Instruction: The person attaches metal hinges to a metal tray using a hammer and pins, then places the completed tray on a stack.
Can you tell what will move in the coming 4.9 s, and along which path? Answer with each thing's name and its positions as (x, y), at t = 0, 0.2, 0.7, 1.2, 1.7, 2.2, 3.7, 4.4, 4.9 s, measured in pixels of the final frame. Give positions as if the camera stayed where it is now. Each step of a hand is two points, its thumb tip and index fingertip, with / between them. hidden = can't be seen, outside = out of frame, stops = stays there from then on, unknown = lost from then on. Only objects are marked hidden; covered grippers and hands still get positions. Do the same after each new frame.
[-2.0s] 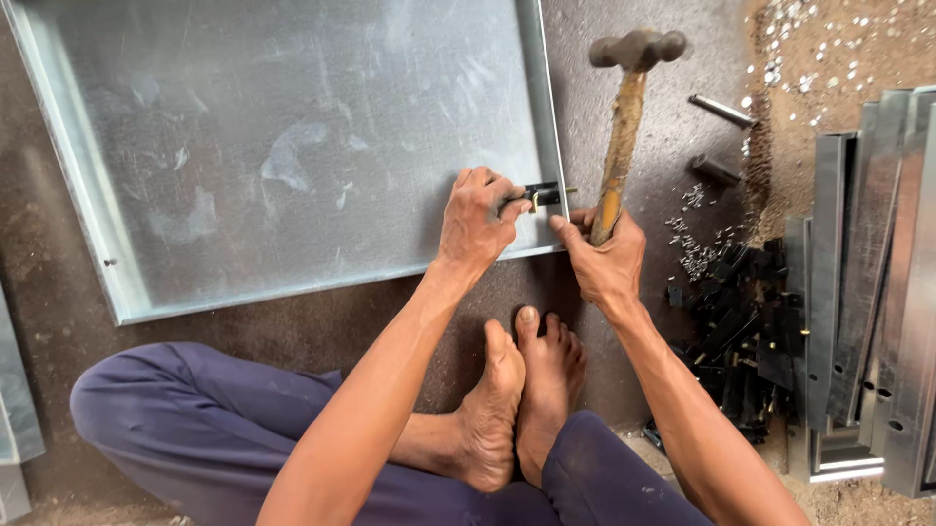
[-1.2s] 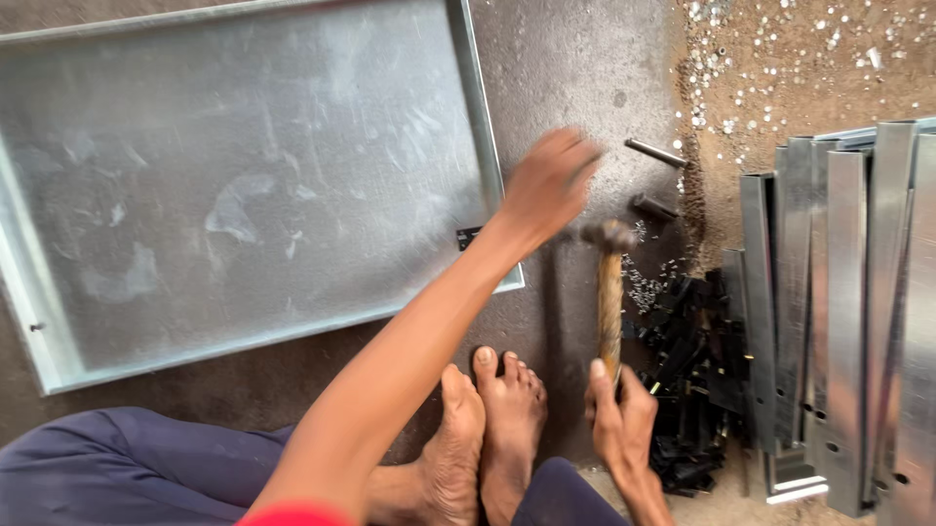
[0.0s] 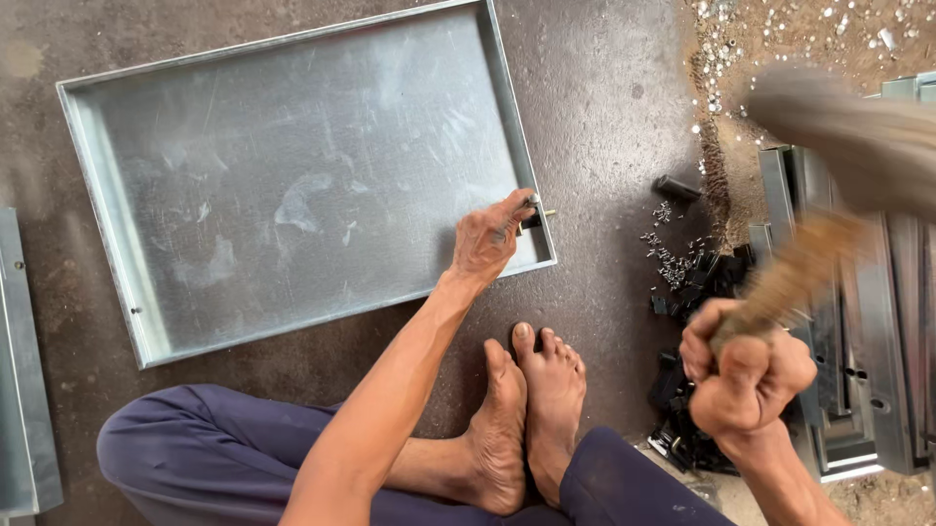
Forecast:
galvanized metal tray: (310, 175) (310, 175) (310, 175) (310, 175) (310, 175) (310, 175) (340, 184) (312, 171) (297, 179)
ball-peen hammer with wooden handle: (804, 256) (603, 256) (643, 296) (652, 340) (646, 293) (635, 257) (636, 362) (636, 362) (619, 348)
black latch hinge with brass pin: (532, 218) (532, 218) (532, 218) (532, 218) (532, 218) (532, 218) (544, 209) (526, 194) (521, 195)
thin steel punch: (526, 205) (534, 201) (567, 201) (614, 345) stops
short thick steel cylinder: (676, 190) (676, 190) (676, 190) (694, 193) (538, 203) (532, 196) hidden (615, 374) (615, 374)
left hand: (528, 211)/(531, 191) (527, 208)/(534, 189) (538, 212)/(555, 213) (678, 200)/(699, 184) (534, 210)/(538, 187) (527, 207)/(535, 184) (514, 288)/(483, 284) (497, 267)/(483, 257) (493, 273)/(485, 265)
right hand: (704, 324)/(678, 324) (625, 309)/(638, 338) (657, 344)/(660, 378) (660, 382)/(656, 419) (660, 346)/(655, 383) (637, 312)/(632, 336) (632, 270)/(632, 260) (630, 369)/(662, 356) (638, 404)/(667, 400)

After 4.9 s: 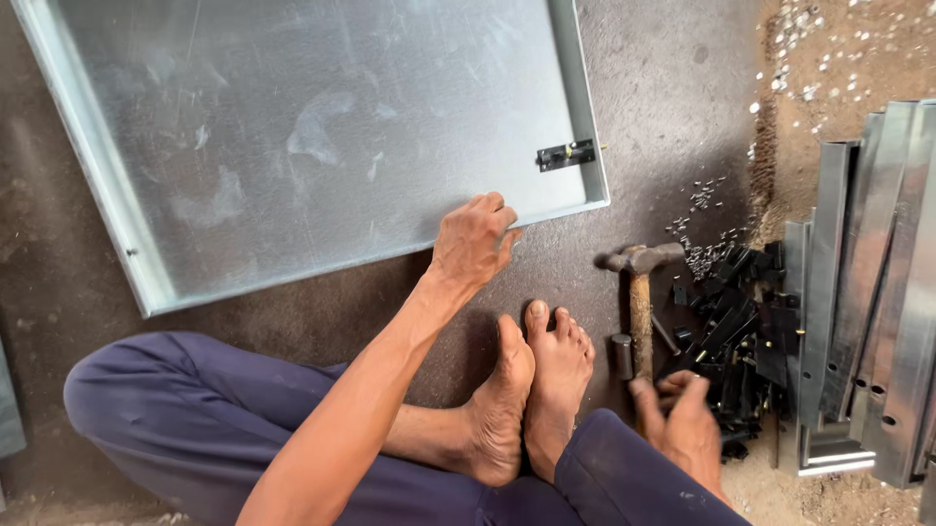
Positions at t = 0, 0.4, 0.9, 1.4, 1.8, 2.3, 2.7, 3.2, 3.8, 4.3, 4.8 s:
galvanized metal tray: (319, 99) (327, 101) (327, 101) (327, 101) (327, 101) (327, 101) (327, 101) (327, 101) (327, 101) (301, 13) outside
ball-peen hammer with wooden handle: (642, 329) (669, 302) (598, 248) (625, 256) (613, 250) (771, 259) (853, 259) (895, 314) (677, 129) (634, 154) (634, 154)
left hand: (514, 237)/(506, 227) (517, 238)/(509, 229) (521, 235)/(513, 230) (522, 237)/(513, 228) (552, 148)/(530, 141) (548, 150)/(525, 144) (547, 153)/(522, 148) (550, 141)/(527, 137) (573, 143)/(542, 124) (526, 1)/outside (150, 130)/outside
right hand: (643, 385)/(669, 383) (662, 377)/(668, 362) (615, 312)/(605, 331) (621, 315)/(610, 332) (626, 321)/(613, 339) (667, 329)/(646, 333) (734, 318)/(691, 318) (730, 320)/(689, 311) (687, 183)/(703, 203) (526, 183)/(543, 158) (529, 141)/(580, 121)

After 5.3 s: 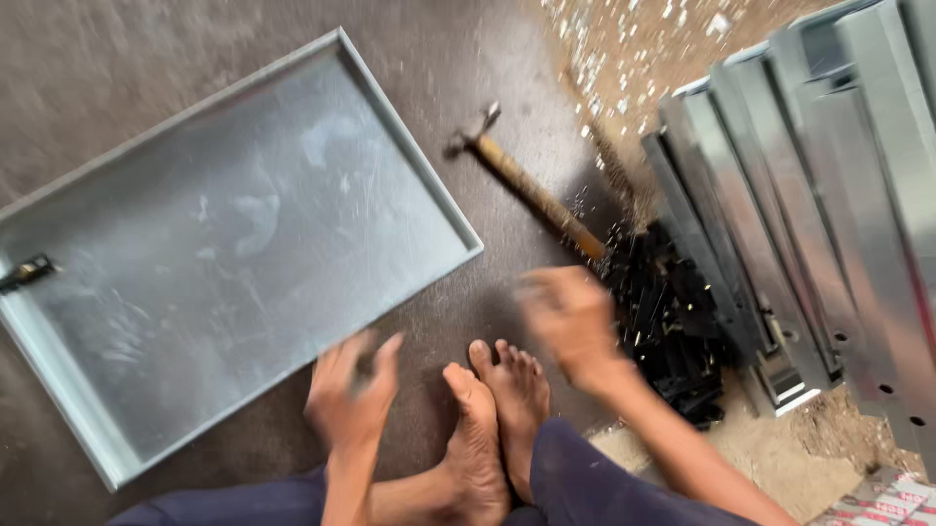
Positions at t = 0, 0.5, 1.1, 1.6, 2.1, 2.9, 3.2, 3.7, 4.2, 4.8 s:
galvanized metal tray: (219, 260) (213, 305) (221, 276) stops
ball-peen hammer with wooden handle: (529, 193) (529, 193) (529, 193) (529, 193) (529, 193) (526, 199) (552, 195) (483, 201) (516, 163) (609, 173)
black latch hinge with brass pin: hidden hidden (346, 214) (323, 134) (313, 120) (338, 120) (341, 125) (334, 139) (329, 138) (343, 120)
thin steel punch: (586, 328) (586, 328) (586, 328) (586, 328) (586, 328) (586, 328) (586, 328) (586, 328) (586, 328) (484, 227)
left hand: (388, 345)/(369, 345) (396, 383)/(369, 390) (370, 249)/(354, 220) (353, 179)/(340, 156) (357, 175)/(345, 162) (374, 166)/(364, 156) (377, 166)/(367, 154) (375, 173)/(368, 172) (365, 165)/(354, 149) (500, 244)/(492, 227)
right hand: (533, 303)/(533, 288) (639, 311)/(665, 288) (564, 203)/(568, 187) (567, 175)/(572, 176) (386, 134)/(375, 124) (465, 181)/(484, 147) (540, 213)/(557, 204) (463, 211)/(482, 236) (495, 191)/(508, 228) (593, 205)/(592, 238)

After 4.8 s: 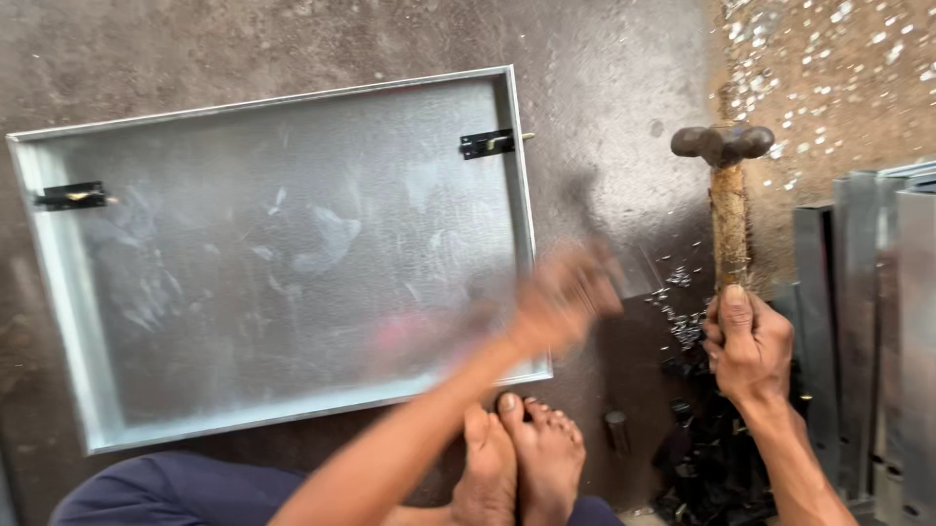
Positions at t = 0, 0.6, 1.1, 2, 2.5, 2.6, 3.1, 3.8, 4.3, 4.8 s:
ball-peen hammer with wooden handle: (728, 226) (819, 130) (645, 134) (663, 264) (659, 307) (660, 301) (683, 230) (683, 205) (684, 188) (715, 212)
thin steel punch: (591, 272) (509, 105) (512, 112) (621, 274) stops
short thick steel cylinder: (617, 432) (617, 432) (617, 432) (611, 317) (487, 115) (488, 102) (520, 109) (526, 93) (672, 205) (672, 205)
left hand: (597, 287)/(591, 262) (511, 117)/(508, 94) (510, 128)/(510, 109) (612, 346)/(620, 319) (494, 120)/(498, 96) (494, 116)/(496, 92) (504, 115)/(515, 89) (516, 111)/(523, 84) (521, 158)/(505, 121) (467, 167)/(462, 146)
right hand: (733, 287)/(710, 317) (758, 253)/(711, 271) (656, 226)/(642, 266) (674, 315)/(668, 345) (667, 357)/(660, 389) (668, 358)/(660, 389) (693, 290)/(676, 326) (634, 214)/(633, 253) (697, 250)/(720, 229) (703, 295)/(707, 287)

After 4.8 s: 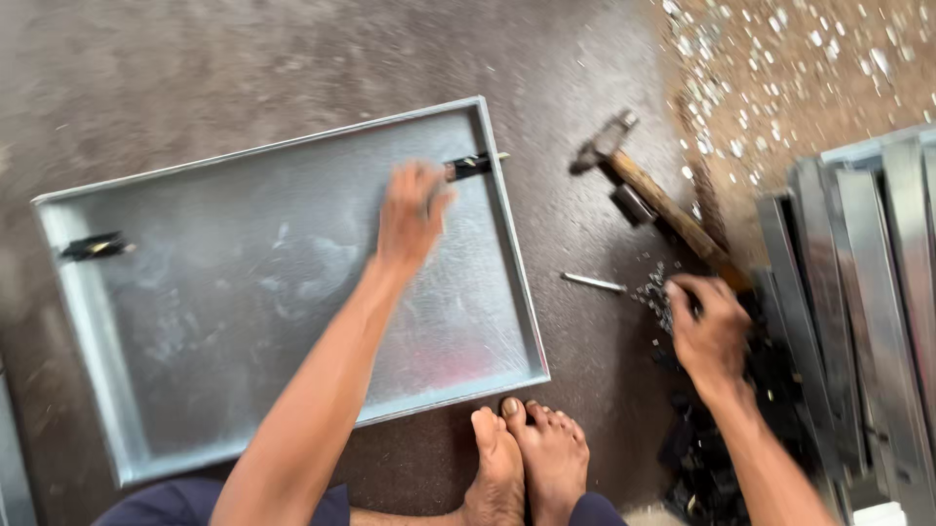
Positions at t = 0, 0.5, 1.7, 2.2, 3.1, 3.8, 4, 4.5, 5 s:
galvanized metal tray: (300, 289) (288, 277) (317, 281) stops
ball-peen hammer with wooden handle: (665, 212) (665, 212) (649, 196) (538, 227) (549, 222) (585, 201) (549, 222) (618, 169) (621, 202)
black latch hinge with brass pin: (94, 247) (65, 246) (119, 260) stops
black latch hinge with brass pin: (468, 167) (459, 151) stops
left hand: (451, 195)/(444, 177) (403, 422)/(372, 423) (421, 285)/(415, 283) (475, 156)/(443, 75) (476, 159)/(431, 103) (477, 161)/(437, 81) (474, 158)/(429, 66) (473, 161)/(434, 75) (483, 143)/(452, 100)
right hand: (676, 290)/(679, 282) (543, 329)/(540, 306) (691, 253)/(704, 242) (568, 286)/(580, 317) (575, 284)/(583, 318) (591, 297)/(593, 314) (576, 277)/(584, 319) (612, 297)/(595, 307) (637, 270)/(646, 296)

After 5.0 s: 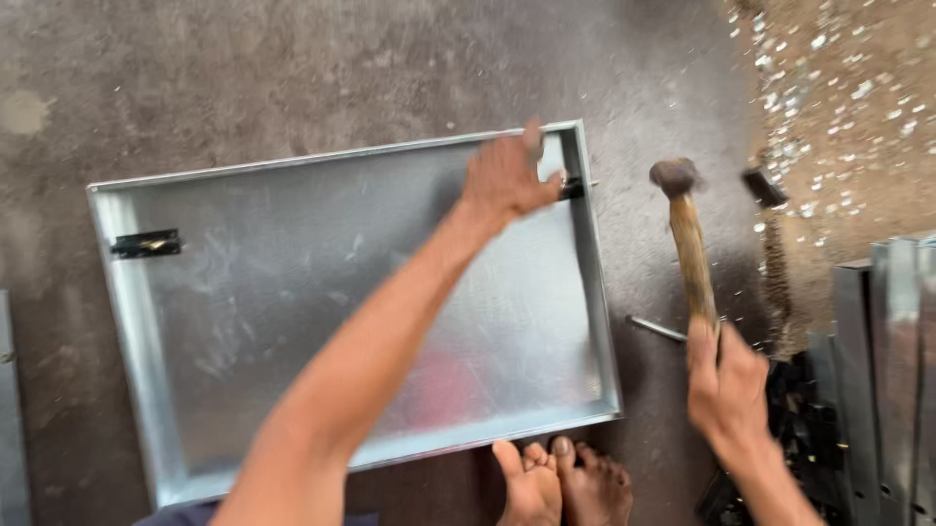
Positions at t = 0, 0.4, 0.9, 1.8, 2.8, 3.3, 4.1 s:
galvanized metal tray: (366, 307) (366, 307) (310, 381) outside hidden hidden hidden
ball-peen hammer with wooden handle: (690, 256) (639, 287) stops
black latch hinge with brass pin: (148, 244) (148, 244) (35, 247) outside hidden hidden hidden
black latch hinge with brass pin: (567, 188) (567, 188) (462, 347) hidden hidden hidden hidden
galvanized metal tray: hidden hidden hidden hidden outside outside (305, 338)
left hand: (555, 169)/(531, 118) (503, 211)/(478, 207) (323, 469)/(330, 456) outside (741, 458)/(743, 438) outside (238, 362)/(184, 333)
right hand: (700, 328)/(698, 353) (565, 371)/(553, 349) (495, 447)/(479, 425) outside outside outside (510, 425)/(498, 396)

